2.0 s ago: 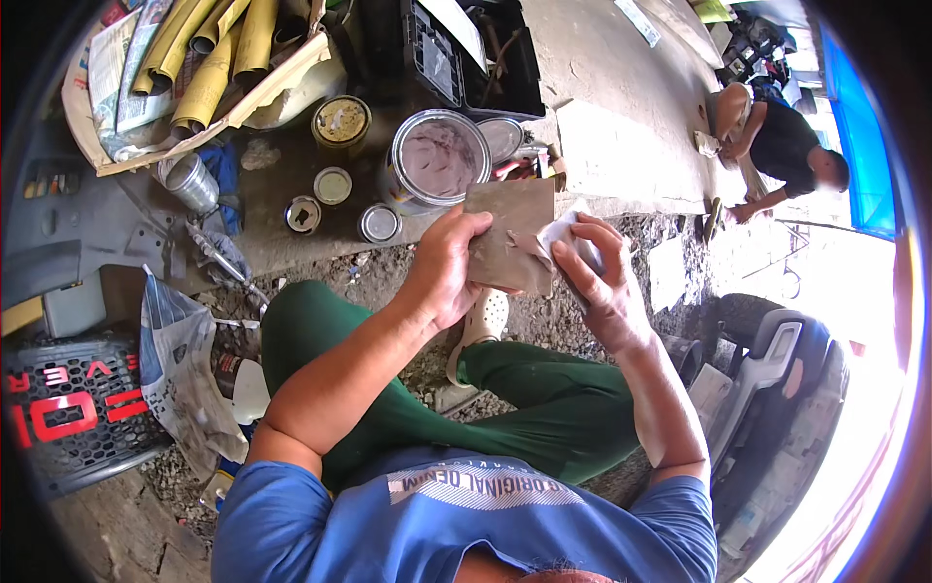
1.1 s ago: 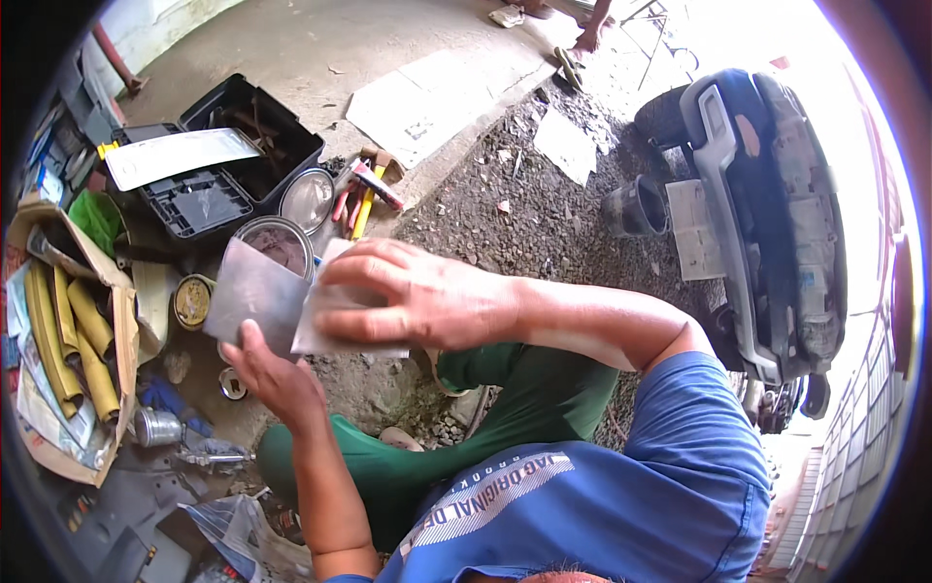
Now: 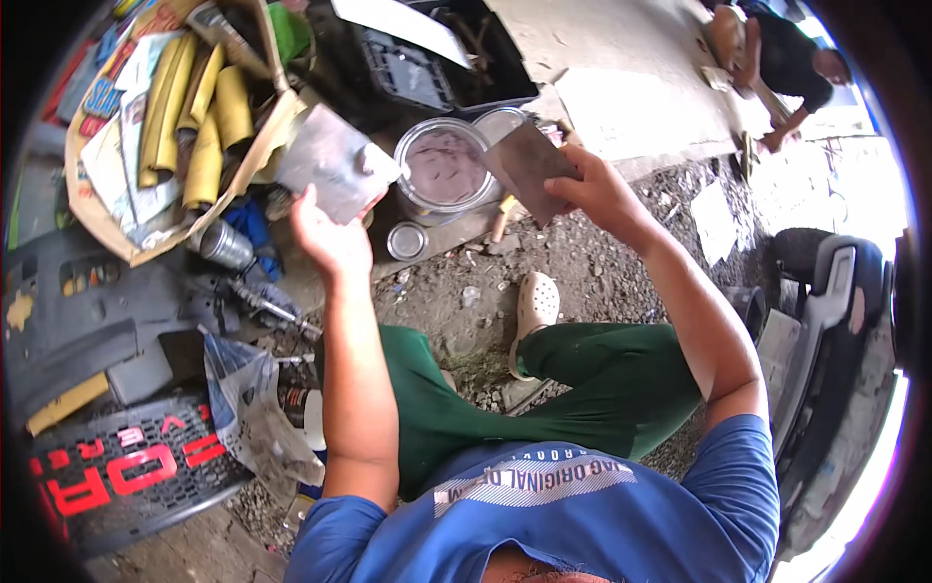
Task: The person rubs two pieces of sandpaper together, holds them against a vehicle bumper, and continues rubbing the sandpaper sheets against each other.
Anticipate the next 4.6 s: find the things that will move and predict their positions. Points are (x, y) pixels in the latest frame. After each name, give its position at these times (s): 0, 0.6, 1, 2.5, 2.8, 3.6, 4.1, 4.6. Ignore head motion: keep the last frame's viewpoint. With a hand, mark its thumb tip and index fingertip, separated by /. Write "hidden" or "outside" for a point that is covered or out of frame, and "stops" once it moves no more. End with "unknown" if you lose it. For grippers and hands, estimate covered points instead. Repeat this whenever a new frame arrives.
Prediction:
square metal mixing plate with pink filler: (336, 163) (337, 183) (346, 181) (474, 190) (491, 204) (472, 187) (470, 185) (481, 187)
thin square metal spreader: (532, 172) (441, 159) (432, 160) (567, 201) (547, 216) (534, 204) (539, 238) (602, 165)
left hand: (307, 186)/(308, 162) (292, 196)/(303, 173) (302, 190)/(312, 168) (447, 188)/(462, 173) (462, 203)/(476, 185) (457, 196)/(458, 179) (448, 187)/(458, 169) (449, 190)/(457, 175)
right hand: (548, 183)/(542, 163) (444, 154)/(444, 157) (431, 154)/(431, 152) (604, 218)/(593, 195) (550, 243)/(517, 206) (545, 230)/(520, 203) (543, 267)/(504, 228) (599, 178)/(593, 155)

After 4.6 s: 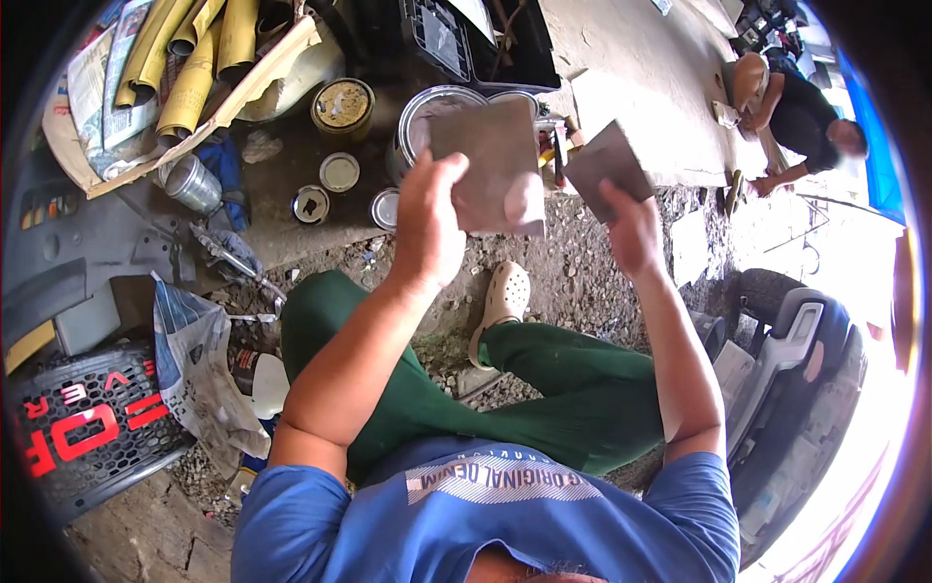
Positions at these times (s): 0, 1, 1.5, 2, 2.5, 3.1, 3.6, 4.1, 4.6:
square metal mixing plate with pink filler: (489, 166) (421, 141) (403, 171) (431, 170) (451, 145) (469, 178) (512, 206) (511, 212) (516, 214)
thin square metal spreader: (609, 171) (396, 86) (379, 104) (418, 109) (440, 89) (453, 108) (502, 136) (493, 140) (501, 141)
red hardener tube: (559, 154) (559, 154) (579, 141) (610, 136) (766, 198) (635, 234) (619, 256) (600, 260) (596, 263)
left hand: (454, 163)/(465, 148) (384, 140)/(382, 113) (371, 174)/(367, 140) (405, 165)/(407, 139) (420, 141)/(431, 115) (441, 167)/(452, 148) (495, 198)/(502, 191) (493, 203)/(503, 184) (503, 206)/(513, 185)
right hand: (604, 182)/(601, 158) (566, 165)/(575, 165) (563, 164)/(575, 155) (594, 138)/(584, 135) (719, 214)/(696, 197) (634, 188)/(598, 173) (594, 220)/(579, 215) (572, 247)/(566, 228) (567, 236)/(560, 231)

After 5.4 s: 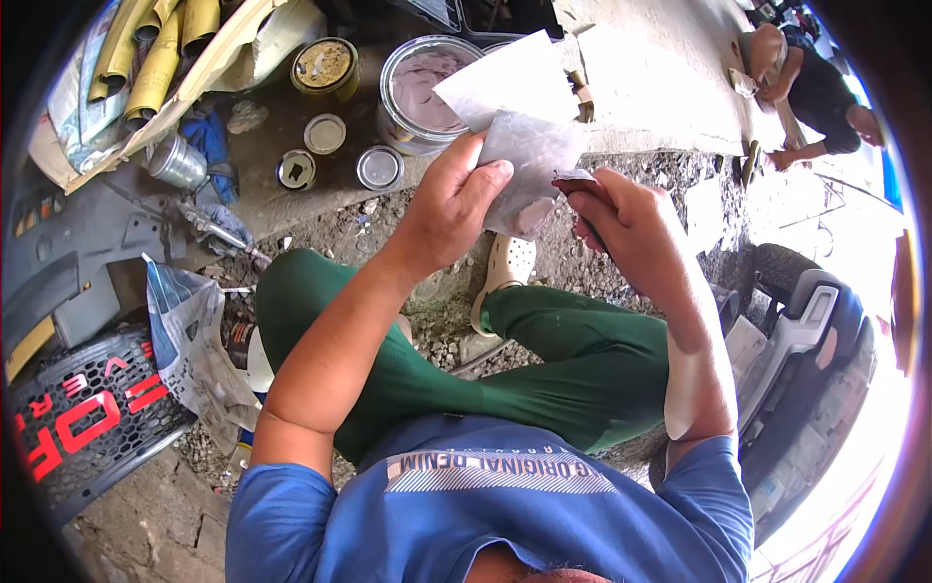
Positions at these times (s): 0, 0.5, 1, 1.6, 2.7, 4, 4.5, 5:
square metal mixing plate with pink filler: (527, 173) (527, 175) (529, 179) (525, 185) (371, 93) (380, 103) (326, 111) (328, 90)
thin square metal spreader: (507, 90) (507, 91) (508, 96) (509, 109) (330, 47) (340, 52) (276, 67) (275, 53)
red hardener tube: (588, 206) (586, 203) (585, 199) (576, 191) (666, 170) (509, 129) (516, 133) (516, 133)
large round metal can lid: (522, 61) (522, 61) (522, 61) (522, 61) (522, 61) (522, 61) (508, 68) (561, 65)
left hand: (506, 165)/(519, 139) (507, 166)/(519, 138) (510, 171)/(523, 143) (511, 175)/(522, 159) (338, 92)/(331, 73) (353, 112)/(355, 88) (296, 126)/(296, 103) (299, 109)/(298, 87)
right hand: (578, 198)/(585, 209) (576, 195)/(575, 202) (578, 195)/(580, 201) (576, 192)/(587, 202) (659, 145)/(637, 127) (511, 135)/(514, 152) (529, 61)/(530, 50) (597, 55)/(592, 53)

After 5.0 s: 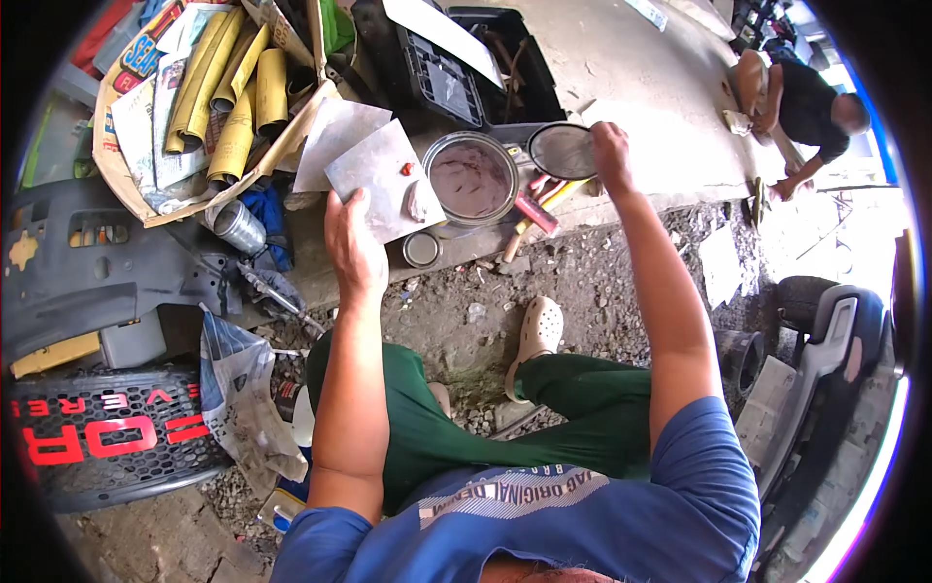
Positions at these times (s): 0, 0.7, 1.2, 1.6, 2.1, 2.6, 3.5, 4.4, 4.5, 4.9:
square metal mixing plate with pink filler: (384, 181) (365, 194) (411, 188) (516, 196) (627, 237) hidden hidden hidden hidden hidden
thin square metal spreader: (341, 146) (336, 149) (389, 139) (504, 144) (616, 172) hidden hidden hidden hidden hidden
large round metal can lid: (566, 152) (481, 177) stops
left hand: (362, 195)/(359, 176) (333, 202)/(335, 170) (383, 194)/(385, 162) (492, 200)/(484, 174) (620, 223)/(602, 202) unknown
right hand: (599, 134)/(596, 133) (519, 168)/(522, 170) (586, 264)/(589, 253) (646, 406)/(652, 369) (658, 390)/(654, 390) (820, 424)/(789, 435) unknown

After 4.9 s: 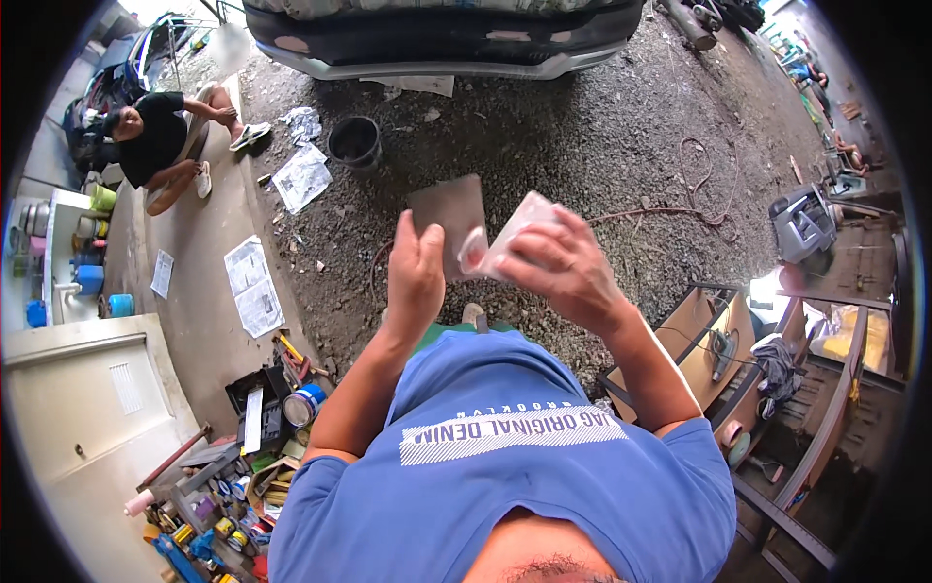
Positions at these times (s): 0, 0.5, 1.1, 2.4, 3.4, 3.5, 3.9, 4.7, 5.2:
square metal mixing plate with pink filler: (447, 227) (449, 210) (454, 231) (455, 245) (454, 234) (464, 223) (489, 196) (428, 88) (399, 45)
thin square metal spreader: (523, 239) (510, 262) (530, 235) (544, 256) (554, 231) (532, 233) (520, 243) (486, 89) (428, 55)
left hand: (440, 229)/(448, 211) (433, 214)/(439, 192) (436, 236)/(443, 211) (446, 250)/(454, 218) (439, 231)/(446, 202) (448, 226)/(454, 196) (474, 190)/(468, 149) (414, 85)/(424, 75) (389, 47)/(384, 18)
right hand: (526, 275)/(503, 263) (511, 303)/(491, 283) (534, 286)/(510, 274) (536, 292)/(515, 281) (544, 272)/(525, 255) (541, 275)/(521, 261) (524, 281)/(509, 268) (493, 119)/(466, 98) (427, 81)/(414, 69)

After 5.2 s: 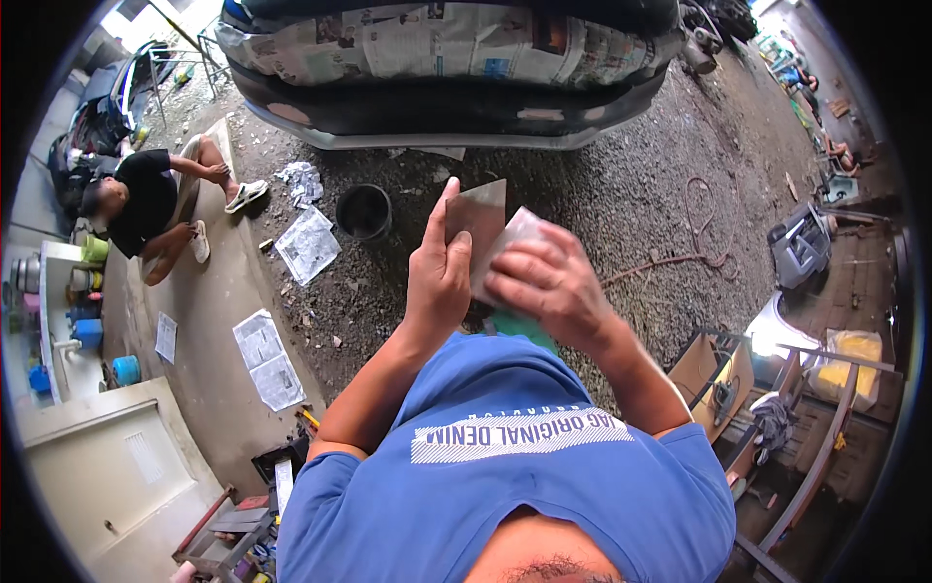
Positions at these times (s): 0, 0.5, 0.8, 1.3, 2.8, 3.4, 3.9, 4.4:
square metal mixing plate with pink filler: (475, 236) (458, 227) (456, 224) (460, 227) (433, 228) (442, 252) (430, 237) (439, 245)
thin square metal spreader: (513, 258) (507, 230) (532, 231) (497, 251) (527, 244) (537, 237) (481, 292) (507, 239)
left hand: (462, 238)/(449, 182) (441, 228)/(448, 205) (444, 227)/(448, 200) (446, 231)/(437, 179) (410, 221)/(421, 211) (430, 244)/(439, 225) (423, 244)/(422, 239) (422, 234)/(425, 222)
right hand: (514, 299)/(499, 283) (525, 269)/(506, 244) (541, 263)/(518, 247) (506, 294)/(491, 279) (526, 262)/(529, 234) (541, 255)/(522, 233) (488, 323)/(465, 312) (518, 265)/(496, 250)

